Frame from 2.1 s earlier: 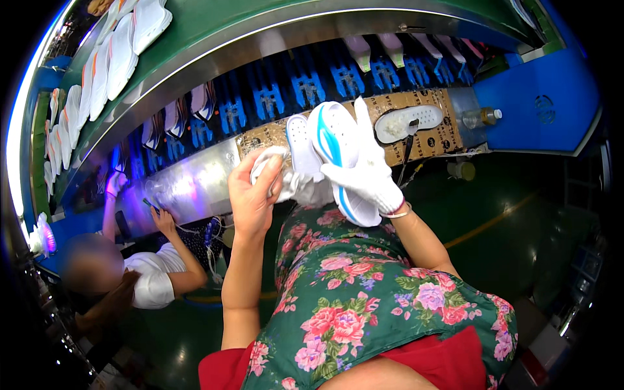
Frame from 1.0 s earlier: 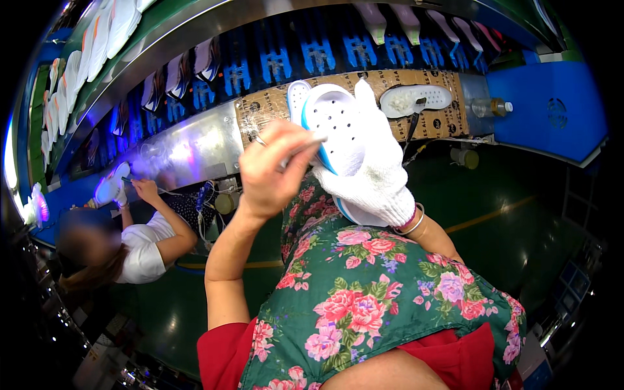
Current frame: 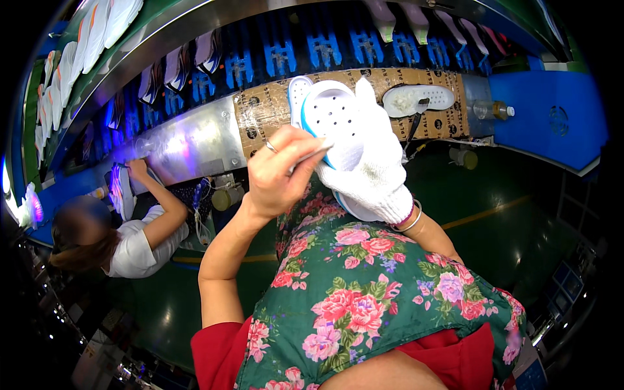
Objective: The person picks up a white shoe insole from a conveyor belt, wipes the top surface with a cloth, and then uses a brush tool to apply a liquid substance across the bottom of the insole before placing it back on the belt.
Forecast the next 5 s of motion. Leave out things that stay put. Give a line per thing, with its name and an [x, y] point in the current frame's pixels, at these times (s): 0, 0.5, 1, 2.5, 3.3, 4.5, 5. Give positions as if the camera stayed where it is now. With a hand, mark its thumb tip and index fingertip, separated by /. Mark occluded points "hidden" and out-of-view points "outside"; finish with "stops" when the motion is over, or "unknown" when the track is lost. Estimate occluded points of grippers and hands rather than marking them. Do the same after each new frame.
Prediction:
white shoe sole with blue stripe: [343, 151] [348, 133] [320, 101] stops
white shoe sole with blue stripe: [298, 102] [298, 102] [296, 113] [215, 178] [228, 196] stops
white wiping cloth: [310, 154] [279, 141] [243, 161] [244, 143] [248, 157] [212, 169] [231, 170]
left hand: [319, 149]/[321, 137] [266, 130]/[268, 125] [202, 151]/[213, 149] [245, 154]/[247, 143] [246, 167]/[249, 155] [201, 161]/[209, 149] [247, 161]/[241, 150]
right hand: [325, 163]/[368, 84] [328, 133]/[371, 79] [284, 114]/[313, 73] [264, 181]/[286, 98] [268, 193]/[290, 113] [270, 195]/[303, 109] [270, 195]/[298, 111]

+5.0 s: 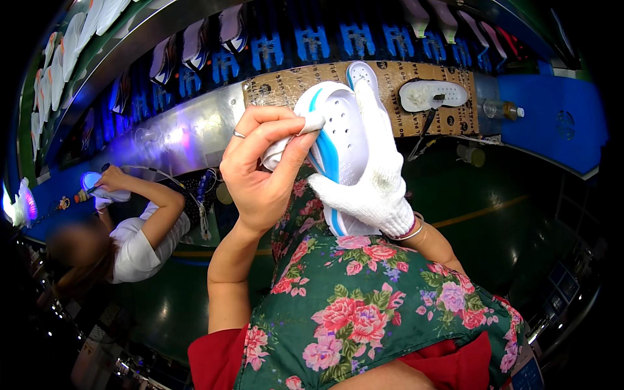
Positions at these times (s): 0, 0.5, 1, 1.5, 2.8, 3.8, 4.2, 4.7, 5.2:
white shoe sole with blue stripe: [341, 156] [337, 156] [333, 156] [342, 150] [443, 151] [483, 170] [474, 192] [471, 187] [463, 190]
white wiping cloth: [286, 144] [301, 176] [273, 134] [284, 145] [415, 124] [500, 90] [501, 94] [495, 87] [492, 91]
left hand: [306, 135]/[303, 120] [320, 156]/[320, 146] [314, 154]/[313, 145] [311, 150]/[312, 144] [435, 130]/[435, 119] [516, 84]/[509, 83] [508, 97]/[506, 94] [501, 103]/[505, 99] [495, 98]/[500, 91]
right hand: [322, 177]/[365, 85] [317, 172]/[359, 86] [317, 171]/[353, 88] [326, 168]/[366, 86] [417, 157]/[478, 110] [470, 161]/[514, 155] [468, 178]/[500, 186] [462, 176]/[493, 180] [456, 179]/[485, 184]

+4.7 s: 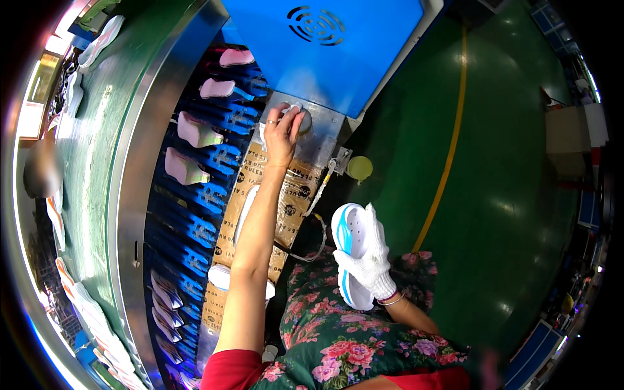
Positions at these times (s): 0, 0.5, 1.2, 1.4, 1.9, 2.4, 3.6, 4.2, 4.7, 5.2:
white shoe sole with blue stripe: [353, 255] [358, 252] [360, 254] [357, 254] [356, 255] [350, 256] [222, 356] [220, 360] stops
white wiping cloth: [278, 122] [284, 122] [293, 153] [281, 154] [288, 132] [278, 148] [194, 351] [198, 362] [204, 361] [192, 376]
clear plastic bottle of yellowish liquid: [301, 120] [298, 120] [271, 129] [287, 128] [303, 119] [299, 125] stops
left hand: [302, 117]/[298, 108] [296, 117]/[288, 109] [262, 130]/[268, 128] [243, 127]/[246, 125] [307, 124]/[302, 114] [266, 118]/[265, 112] [206, 350]/[196, 354] [208, 357]/[200, 361] [208, 357]/[202, 361] [199, 379]/[192, 377]
right hand: [338, 254]/[374, 207] [345, 250]/[378, 206] [345, 250]/[376, 206] [344, 250]/[375, 206] [344, 251]/[379, 208] [335, 252]/[370, 205] [225, 357]/[183, 323] [225, 365]/[186, 331] [227, 363]/[188, 331] [224, 363]/[183, 331]

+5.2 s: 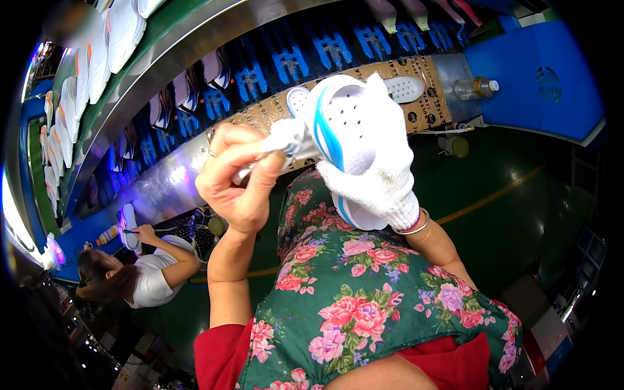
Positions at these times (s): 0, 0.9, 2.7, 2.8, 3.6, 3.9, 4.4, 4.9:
white shoe sole with blue stripe: [351, 151] [346, 161] [347, 162] [346, 162] [356, 168] [370, 165] [445, 202] [428, 206]
white wiping cloth: [286, 141] [317, 131] [319, 130] [313, 142] [330, 150] [316, 133] [465, 65] [435, 106]
left hand: [289, 156]/[282, 144] [323, 147]/[324, 140] [326, 150]/[329, 143] [324, 144]/[328, 137] [334, 145]/[340, 137] [355, 158]/[363, 152] [470, 56]/[450, 37] [414, 104]/[416, 96]
right hand: [328, 166]/[378, 81] [326, 174]/[370, 90] [330, 177]/[373, 96] [329, 177]/[373, 96] [337, 179]/[388, 100] [348, 178]/[403, 101] [434, 193]/[484, 178] [419, 195]/[464, 182]

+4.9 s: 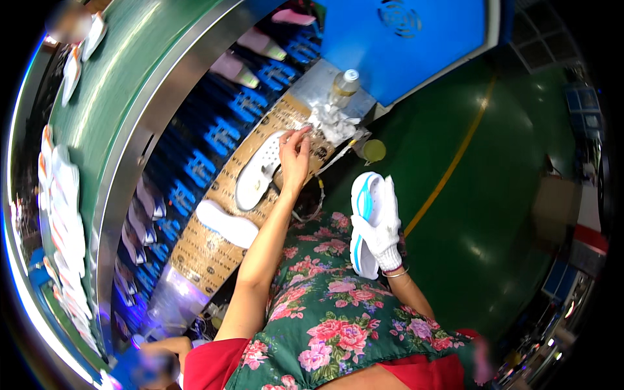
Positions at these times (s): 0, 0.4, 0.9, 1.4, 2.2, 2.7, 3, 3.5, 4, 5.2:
white shoe sole with blue stripe: [368, 224] [282, 263] [218, 281] [213, 256] [224, 265] [225, 263] [216, 267] [203, 270] [177, 284] [172, 270]
black glue brush with tube: hidden [273, 191] [286, 174] [270, 181] [205, 278] [204, 291] [195, 296] [194, 306] [205, 323] [219, 332]
left hand: [309, 138]/[309, 128] [256, 226]/[291, 218] [210, 290]/[231, 270] [191, 258]/[217, 238] [191, 272]/[203, 238] [192, 275]/[211, 230] [183, 279]/[203, 234] [173, 282]/[191, 241] [153, 296]/[173, 258] [135, 272]/[169, 248]
right hand: [354, 219]/[392, 179] [281, 289]/[242, 286] [304, 173]/[282, 178] [286, 172]/[280, 171] [210, 275]/[192, 266] [215, 282]/[194, 276] [208, 287]/[188, 284] [206, 298]/[191, 296] [217, 311]/[199, 310] [231, 324]/[218, 328]

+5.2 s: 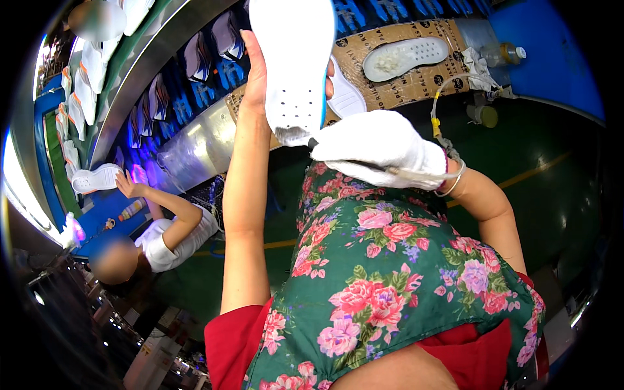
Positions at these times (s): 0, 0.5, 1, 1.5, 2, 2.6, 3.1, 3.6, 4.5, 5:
white shoe sole with blue stripe: [294, 58] [324, 74] [331, 92] [310, 83] [328, 84] [317, 65] [302, 48] [301, 32] [365, 29] [363, 39]
black glue brush with tube: [341, 155] [340, 141] [368, 91] [371, 108] [342, 96] [353, 103] [376, 108] [376, 125] [375, 145] [439, 62]
left hand: [230, 39]/[322, 29] [287, 28]/[338, 46] [305, 91]/[327, 80] [265, 100]/[320, 62] [301, 93]/[344, 74] [274, 84]/[340, 50] [257, 68]/[334, 34] [253, 52]/[335, 17] [307, 8]/[385, 25] [319, 18]/[374, 32]
right hand: [338, 162]/[322, 156] [342, 147]/[327, 133] [356, 96]/[348, 77] [364, 116]/[357, 94] [340, 107]/[332, 74] [350, 114]/[350, 81] [367, 120]/[366, 97] [367, 135]/[363, 116] [368, 152]/[364, 136] [429, 62]/[434, 46]

